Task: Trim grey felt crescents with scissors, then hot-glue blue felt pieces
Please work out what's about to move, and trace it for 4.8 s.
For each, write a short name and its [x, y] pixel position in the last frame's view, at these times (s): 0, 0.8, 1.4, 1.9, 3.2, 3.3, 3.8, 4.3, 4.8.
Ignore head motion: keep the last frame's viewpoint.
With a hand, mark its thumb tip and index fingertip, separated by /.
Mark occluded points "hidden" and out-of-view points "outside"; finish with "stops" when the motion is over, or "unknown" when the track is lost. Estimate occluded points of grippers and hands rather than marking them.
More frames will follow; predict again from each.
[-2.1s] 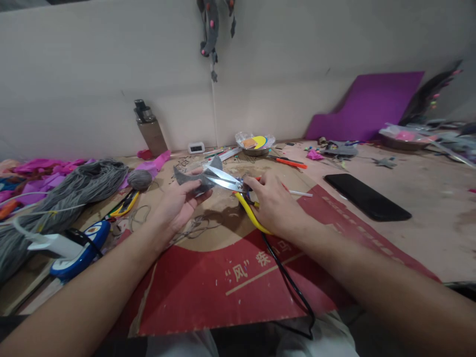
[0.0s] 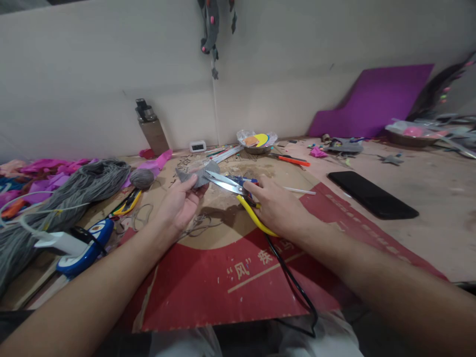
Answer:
grey felt crescent: [199, 178] [203, 179] [205, 182] [208, 179] [208, 179] [206, 176] [207, 171] stops

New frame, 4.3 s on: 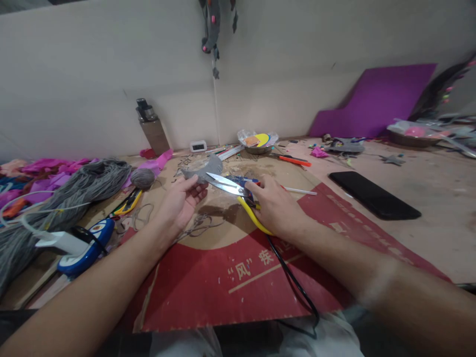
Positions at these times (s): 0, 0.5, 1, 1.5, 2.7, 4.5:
grey felt crescent: [205, 171] [205, 171] [206, 172] [207, 173] [207, 173] [216, 185]

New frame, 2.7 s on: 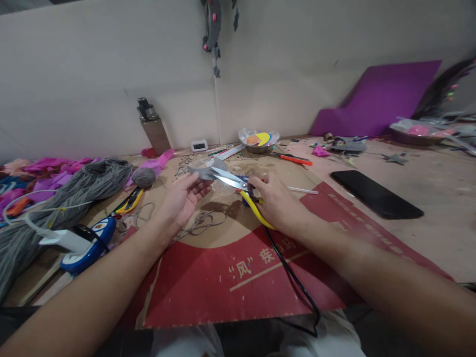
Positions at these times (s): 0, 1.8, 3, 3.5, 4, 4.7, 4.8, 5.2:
grey felt crescent: [207, 172] [217, 184] [217, 181] [225, 193] [203, 186] stops
scissors with yellow and red handles: [246, 190] hidden [274, 169] [272, 168] [254, 175] [248, 185] stops
left hand: [198, 174]/[201, 172] [197, 172]/[200, 170] [217, 179]/[216, 184] [225, 185]/[223, 187] [211, 181]/[212, 173] [210, 182]/[211, 165] stops

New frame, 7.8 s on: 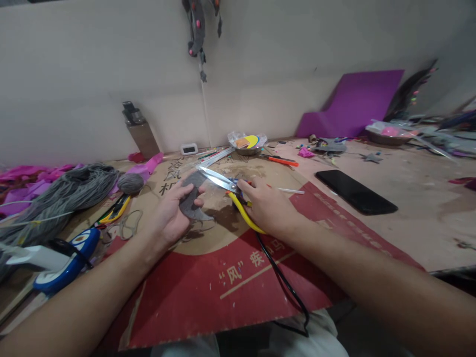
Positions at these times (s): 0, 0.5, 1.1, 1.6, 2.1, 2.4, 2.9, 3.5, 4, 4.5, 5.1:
grey felt crescent: [191, 193] [188, 197] [187, 196] [187, 195] [187, 195] [187, 188] [181, 186] [168, 187] stops
scissors with yellow and red handles: [234, 190] [230, 194] [232, 195] [232, 191] [230, 196] [232, 191] [240, 188] [294, 179] [274, 179] stops
blue hot glue gun: [236, 184] [236, 184] [236, 184] [236, 184] [236, 184] [236, 184] [236, 184] [236, 184] [236, 184] [230, 186] [239, 155]
left hand: [195, 187]/[196, 170] [194, 186]/[194, 179] [194, 185]/[192, 176] [194, 186]/[193, 175] [193, 188]/[194, 177] [186, 180]/[195, 174] [184, 190]/[184, 176] [171, 183]/[168, 178] stops
right hand: [241, 198]/[239, 187] [242, 201]/[237, 188] [240, 200]/[237, 190] [239, 200]/[235, 192] [240, 203]/[237, 191] [240, 198]/[238, 187] [245, 188]/[243, 174] [290, 175]/[290, 167] [270, 166]/[270, 162] [234, 194]/[230, 191] [251, 160]/[243, 154]

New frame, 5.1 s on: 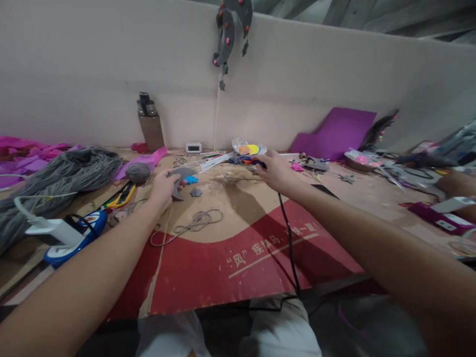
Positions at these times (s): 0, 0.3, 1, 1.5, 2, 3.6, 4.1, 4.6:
grey felt crescent: [179, 178] [179, 178] [181, 176] hidden hidden [144, 140] hidden hidden
blue hot glue gun: [247, 160] [250, 169] [250, 175] stops
loose grey yarn strand: [193, 223] [193, 223] [193, 223] [193, 223] [186, 211] [154, 188] hidden hidden
small grey felt piece: [196, 192] [196, 192] [196, 192] hidden hidden [185, 186] stops
left hand: [181, 176]/[179, 171] [181, 175]/[179, 170] [184, 175]/[182, 169] [197, 220]/[203, 204] [191, 198]/[189, 199] [148, 144]/[149, 145] unknown
right hand: [258, 165]/[250, 159] [262, 167]/[258, 160] [266, 212]/[272, 204] [237, 215]/[229, 194] [240, 263]/[218, 236] [191, 181]/[192, 175] [199, 219]/[181, 213] [229, 285]/[196, 272]

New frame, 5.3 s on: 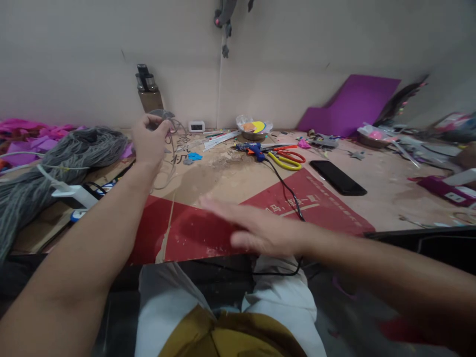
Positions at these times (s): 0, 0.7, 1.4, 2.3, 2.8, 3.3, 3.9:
grey felt crescent: [161, 116] [162, 117] [156, 119] [157, 120] hidden hidden [186, 138]
loose grey yarn strand: [171, 154] [173, 154] [167, 160] [171, 156] hidden hidden [169, 173]
right hand: [227, 246]/[200, 207] [237, 256]/[211, 229] [184, 260]/[174, 218] [208, 171]/[208, 159] [202, 174]/[200, 164] [194, 176]/[190, 188] [217, 147]/[216, 146]

